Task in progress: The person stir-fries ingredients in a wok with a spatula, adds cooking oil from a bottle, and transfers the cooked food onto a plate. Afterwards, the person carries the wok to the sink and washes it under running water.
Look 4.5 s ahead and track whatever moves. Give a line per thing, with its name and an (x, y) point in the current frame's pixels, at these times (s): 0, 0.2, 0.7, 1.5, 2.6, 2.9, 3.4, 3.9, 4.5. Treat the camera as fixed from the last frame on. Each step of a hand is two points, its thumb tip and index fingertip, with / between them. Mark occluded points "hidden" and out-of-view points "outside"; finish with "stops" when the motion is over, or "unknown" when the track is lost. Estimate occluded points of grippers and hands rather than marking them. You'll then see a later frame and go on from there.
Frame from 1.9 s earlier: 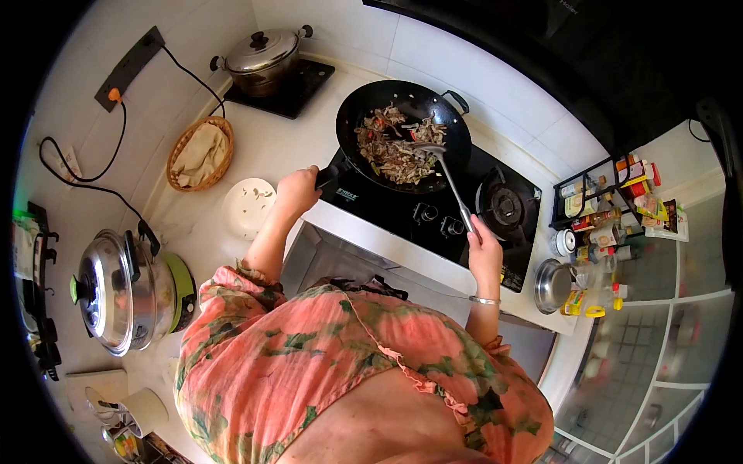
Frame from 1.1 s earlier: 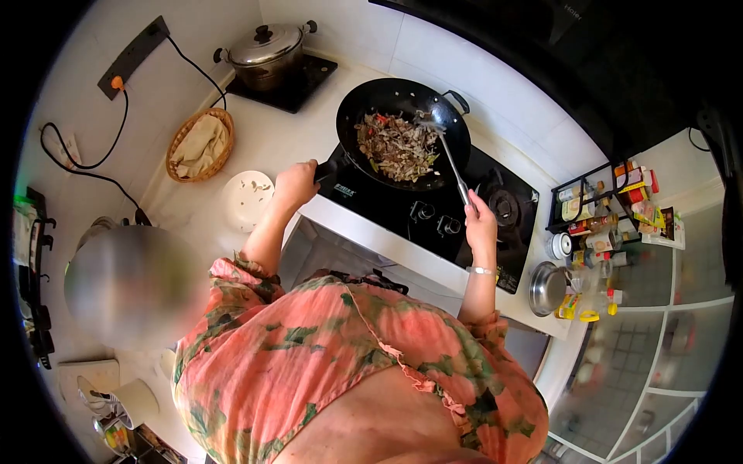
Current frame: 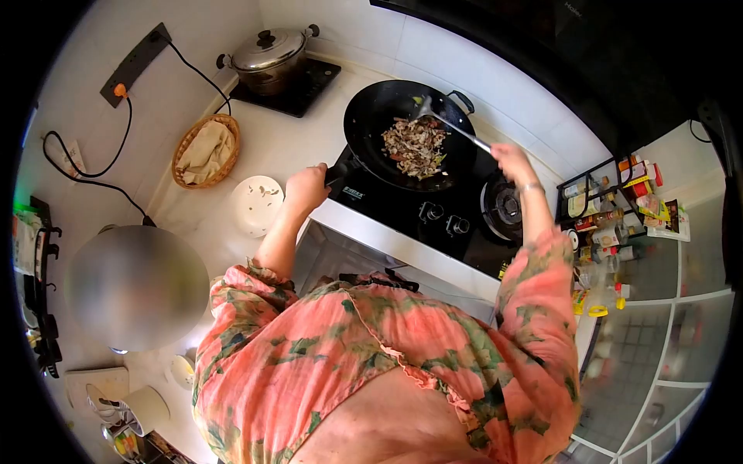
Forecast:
metal spatula: (457, 130) (479, 166) (466, 152) (439, 100) (441, 160) (440, 115) (451, 135) (470, 174) (451, 155)
right hand: (489, 140)/(488, 140) (508, 189)/(500, 196) (499, 176)/(501, 169) (480, 94)/(476, 94) (481, 138)/(464, 132) (482, 120)/(477, 113) (488, 155)/(483, 146) (499, 213)/(496, 196) (474, 192)/(474, 177)

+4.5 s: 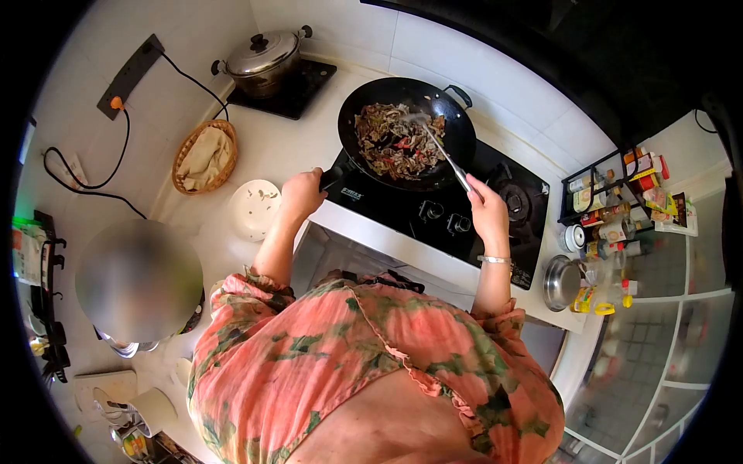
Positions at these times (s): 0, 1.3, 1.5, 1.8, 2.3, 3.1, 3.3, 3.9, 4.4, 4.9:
metal spatula: (445, 153) (463, 176) (466, 167) (421, 135) (433, 126) (465, 155) (415, 141) (438, 125) (454, 127) (427, 129)
right hand: (470, 190)/(470, 175) (508, 205)/(505, 189) (517, 174)/(508, 159) (464, 121)/(452, 115) (477, 114)/(468, 113) (514, 119)/(499, 112) (457, 136)/(449, 127) (480, 121)/(476, 117) (490, 92)/(487, 93) (469, 115)/(461, 108)

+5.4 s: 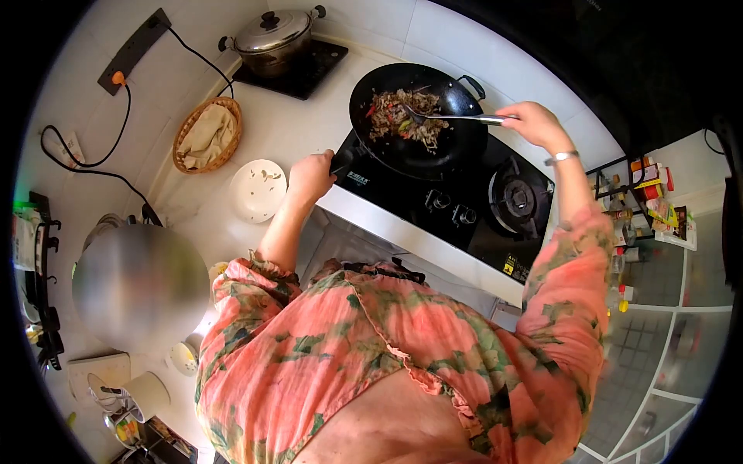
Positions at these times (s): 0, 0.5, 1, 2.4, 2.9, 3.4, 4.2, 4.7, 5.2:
metal spatula: (459, 117) (474, 171) (455, 175) (452, 144) (467, 142) (452, 130) (435, 143) (478, 146) (452, 92)
right hand: (505, 119)/(499, 111) (505, 211)/(501, 194) (482, 212)/(484, 192) (469, 180)/(470, 163) (482, 186)/(484, 171) (466, 172)/(469, 158) (467, 175)/(469, 174) (520, 128)/(507, 115) (488, 87)/(484, 86)

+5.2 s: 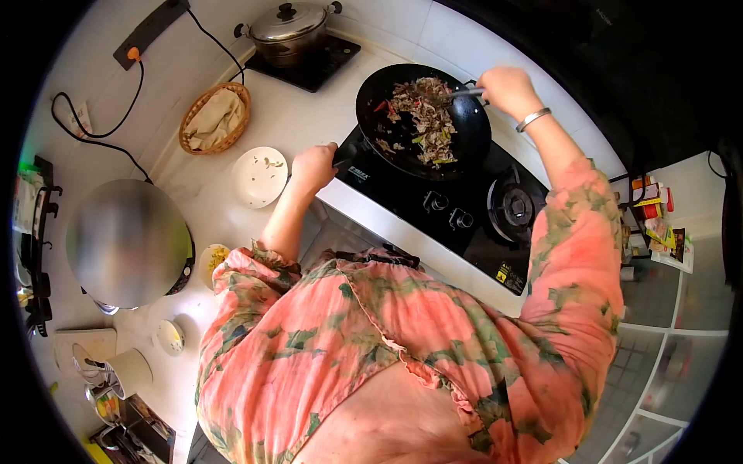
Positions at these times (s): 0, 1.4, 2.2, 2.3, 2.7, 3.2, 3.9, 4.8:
metal spatula: (457, 94) (473, 100) (481, 170) (483, 179) (443, 136) (483, 189) (453, 159) (464, 171)
right hand: (493, 92)/(490, 90) (507, 104)/(505, 99) (509, 202)/(503, 188) (515, 213)/(509, 198) (472, 176)/(467, 164) (508, 236)/(509, 215) (473, 200)/(476, 181) (482, 212)/(484, 194)

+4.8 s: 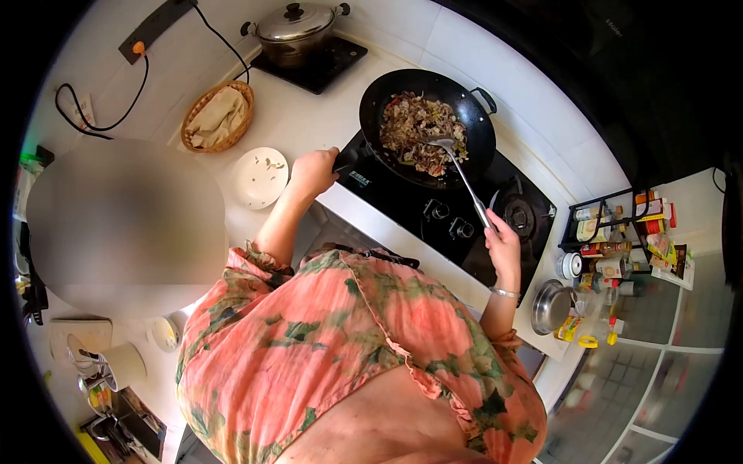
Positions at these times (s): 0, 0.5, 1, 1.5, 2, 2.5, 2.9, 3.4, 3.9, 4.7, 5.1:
metal spatula: (466, 181) (457, 175) (442, 139) (455, 150) (448, 189) (417, 194) (417, 193) (448, 145) (483, 169) (457, 128) (477, 152)
left hand: (334, 173)/(332, 159) (334, 172)/(331, 159) (334, 172)/(331, 159) (334, 173)/(331, 159) (327, 170)/(329, 167) (327, 172)/(330, 169) (330, 170)/(332, 166) (319, 175)/(321, 166) (336, 170)/(333, 156) stops
right hand: (482, 224)/(485, 206) (477, 220)/(480, 201) (453, 182)/(459, 166) (459, 187)/(465, 171) (444, 216)/(449, 199) (421, 212)/(406, 215) (423, 206)/(409, 214) (486, 184)/(487, 181) (530, 156)/(519, 141) (497, 130)/(490, 118) (528, 121)/(513, 113)

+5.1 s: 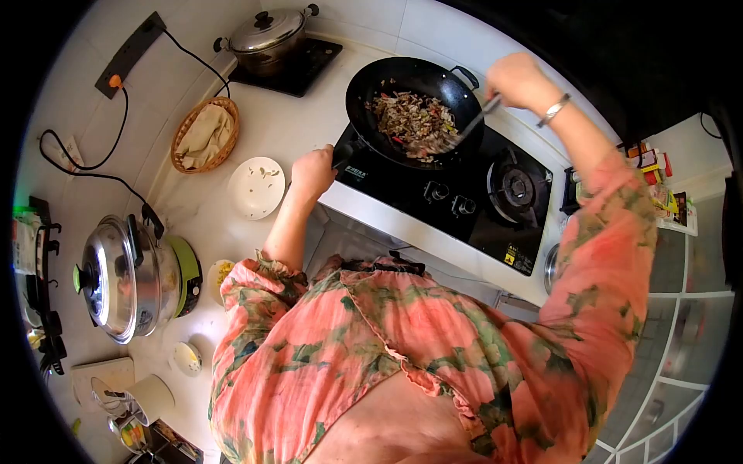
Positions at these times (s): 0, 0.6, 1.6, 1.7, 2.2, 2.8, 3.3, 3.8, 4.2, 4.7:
metal spatula: (469, 128) (420, 115) (473, 131) (489, 131) (476, 143) (463, 142) (456, 130) (491, 122) (489, 134) (467, 107)
right hand: (514, 90)/(498, 85) (457, 108)/(457, 109) (516, 149)/(508, 142) (530, 162)/(522, 151) (515, 167)/(509, 150) (502, 168)/(495, 154) (491, 157)/(485, 143) (545, 136)/(544, 132) (531, 131)/(538, 142) (512, 114)/(510, 105)

